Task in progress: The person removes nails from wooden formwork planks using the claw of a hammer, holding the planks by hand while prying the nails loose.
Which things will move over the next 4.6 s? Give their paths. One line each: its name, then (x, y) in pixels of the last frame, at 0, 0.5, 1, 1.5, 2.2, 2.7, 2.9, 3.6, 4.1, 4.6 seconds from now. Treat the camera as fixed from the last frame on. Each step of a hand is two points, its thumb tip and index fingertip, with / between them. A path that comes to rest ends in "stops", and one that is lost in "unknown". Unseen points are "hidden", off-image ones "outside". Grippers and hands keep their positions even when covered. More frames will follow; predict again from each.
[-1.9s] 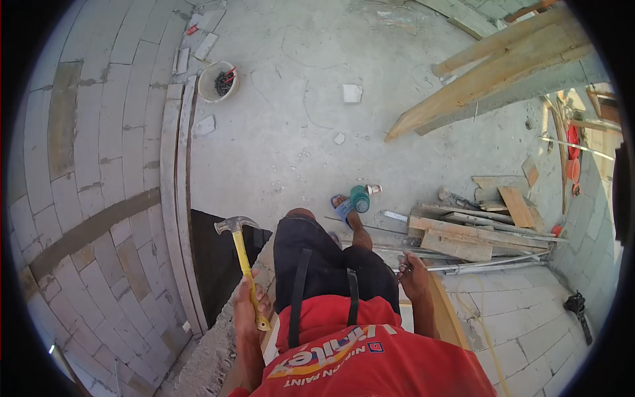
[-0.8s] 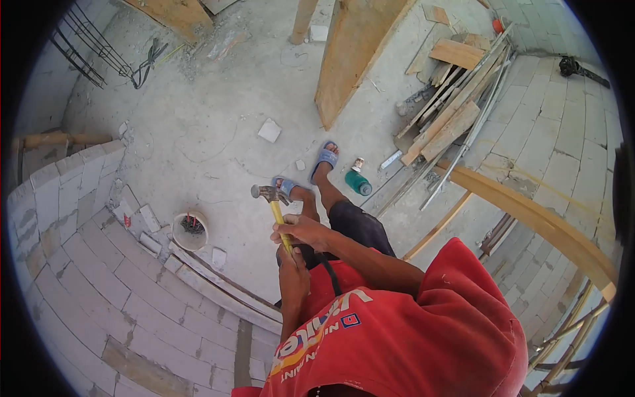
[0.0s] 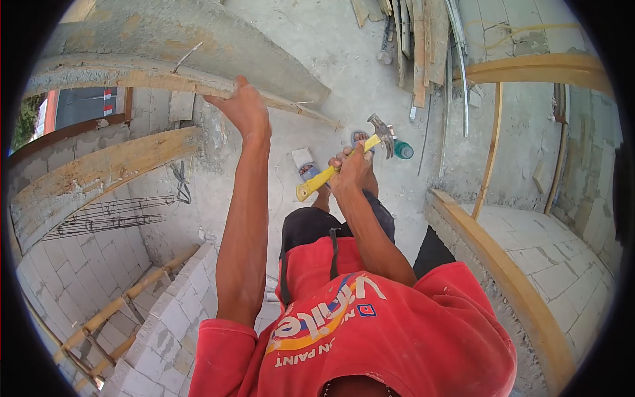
yellow-handled claw hammer: (349, 159) (366, 145) (365, 142) (367, 130) (355, 139) (318, 131) (335, 127) (371, 84) (326, 99) (312, 85)
long cement-stained wooden plank: (189, 79) (194, 72) (196, 70) (196, 78) (194, 82) (192, 86) (189, 85) (179, 106) (179, 112) (177, 117)
left hand: (243, 78)/(207, 86) (244, 84)/(201, 91) (244, 84)/(200, 89) (242, 83)/(204, 96) (238, 87)/(204, 93) (238, 89)/(208, 90) (237, 91)/(208, 90) (238, 96)/(220, 94) (234, 101)/(227, 100) (231, 102)/(225, 102)
right hand: (357, 140)/(353, 147) (368, 129)/(366, 132) (365, 125)/(361, 125) (363, 114)/(359, 114) (355, 119)/(348, 122) (320, 121)/(305, 128) (333, 115)/(320, 123) (359, 68)/(356, 76) (324, 99)/(330, 106) (310, 83)/(316, 87)

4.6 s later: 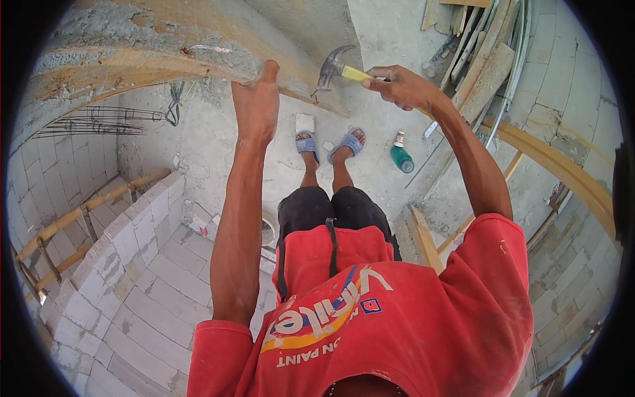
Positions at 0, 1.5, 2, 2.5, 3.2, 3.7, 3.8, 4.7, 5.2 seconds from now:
yellow-handled claw hammer: (365, 79) (363, 112) (351, 127) (390, 70) (370, 101) (396, 69) (383, 70) (354, 108) (339, 101)
long cement-stained wooden plank: (198, 48) (194, 54) (197, 54) (193, 58) (194, 62) stops
left hand: (273, 62)/(263, 56) (261, 70)/(250, 61) (258, 72)/(250, 62) (258, 72)/(247, 62) (253, 73)/(245, 67) (253, 75)/(248, 68) (254, 77)/(248, 70) (253, 77)/(249, 73) (249, 72)/(251, 70)
right hand: (366, 78)/(367, 83) (359, 112)/(357, 120) (349, 127)/(345, 135) (375, 67)/(371, 71) (361, 96)/(360, 101) (390, 76)/(395, 66) (368, 74)/(374, 65) (351, 113)/(355, 109) (338, 108)/(342, 93)

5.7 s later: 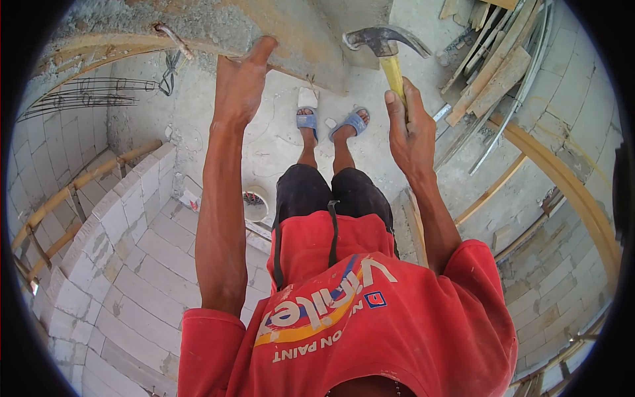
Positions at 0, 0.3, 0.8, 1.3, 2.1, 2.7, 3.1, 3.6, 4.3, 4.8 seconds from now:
yellow-handled claw hammer: (397, 87) (395, 148) (355, 176) (279, 105) (287, 97) (320, 86) (312, 80) (324, 86) (334, 106) (320, 104)
long cement-stained wooden plank: (203, 25) (212, 19) outside outside outside outside outside outside outside (367, 62)
left hand: (272, 39)/(270, 35) (283, 32)/(281, 31) (341, 34)/(277, 3) (342, 32)/(278, 3) (351, 36)/(306, 7) (335, 37)/(336, 37) (325, 49)/(328, 39) (341, 55)/(340, 31) (354, 58)/(355, 29) (372, 48)/(375, 34)
right hand: (392, 100)/(397, 85) (396, 139)/(384, 144) (355, 170)/(347, 169) (289, 96)/(284, 95) (293, 83)/(294, 93) (309, 85)/(307, 95) (301, 77)/(299, 89) (317, 84)/(311, 92) (329, 118)/(324, 121) (312, 109)/(304, 112)

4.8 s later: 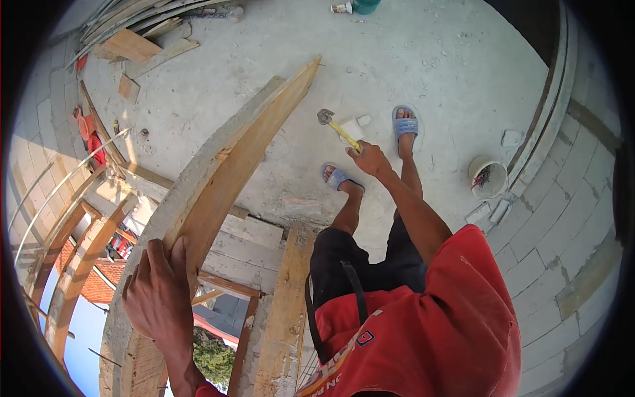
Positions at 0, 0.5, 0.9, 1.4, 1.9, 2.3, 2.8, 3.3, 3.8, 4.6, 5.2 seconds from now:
yellow-handled claw hammer: (343, 134) (371, 132) (392, 122) (301, 36) (290, 41) (284, 38) (311, 58) (318, 60) (316, 64) hidden outside
long cement-stained wooden plank: (198, 218) (215, 210) (193, 251) (229, 195) (232, 194) (238, 196) (234, 196) (227, 196) (184, 312) outside outside
left hand: (176, 242)/(160, 262) (191, 253)/(175, 262) (201, 259)/(180, 259) (203, 277)/(185, 255) (205, 279)/(187, 257) (212, 284)/(193, 260) (212, 283)/(193, 260) (208, 270)/(189, 249) (201, 261)/(196, 258) outside outside
right hand: (349, 146)/(358, 149) (368, 138)/(371, 147) (394, 134)/(404, 129) (310, 39)/(320, 37) (307, 45)/(311, 43) (295, 42)/(301, 40) (321, 55)/(327, 53) (323, 57)/(330, 53) (340, 75)/(353, 76) unknown

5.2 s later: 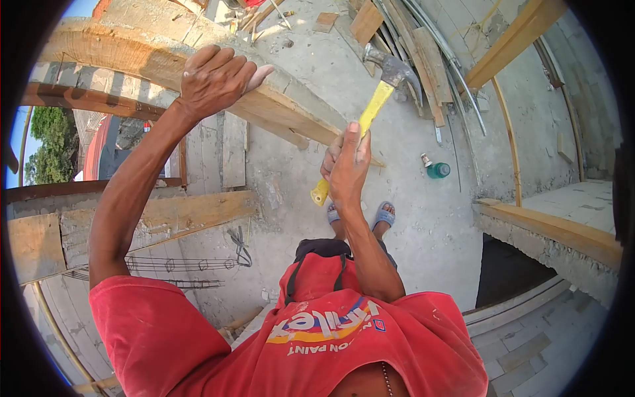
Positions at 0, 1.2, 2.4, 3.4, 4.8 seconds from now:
yellow-handled claw hammer: (365, 119) (365, 74) (328, 62) (330, 86) (273, 173)
long cement-stained wooden plank: (218, 84) (223, 77) (222, 82) (223, 79) (213, 64)
left hand: (267, 69)/(235, 76) (263, 76)/(236, 81) (263, 78)/(234, 84) (266, 78)/(234, 84) (275, 93)/(254, 75)
right hand: (355, 125)/(339, 136) (362, 66)/(369, 84) (334, 55)/(356, 64) (340, 76)/(355, 93) (259, 178)/(270, 184)

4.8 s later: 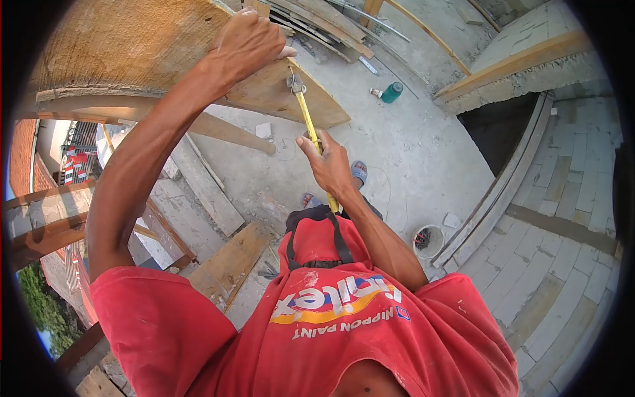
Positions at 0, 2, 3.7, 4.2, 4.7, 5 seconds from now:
yellow-handled claw hammer: (311, 131) (257, 144) hidden hidden hidden (345, 141)
long cement-stained wooden plank: (203, 55) (188, 73) hidden hidden hidden (194, 39)
left hand: (285, 51)/(255, 45) outside unknown
right hand: (303, 142)/(311, 147) (253, 162)/(264, 167) unknown

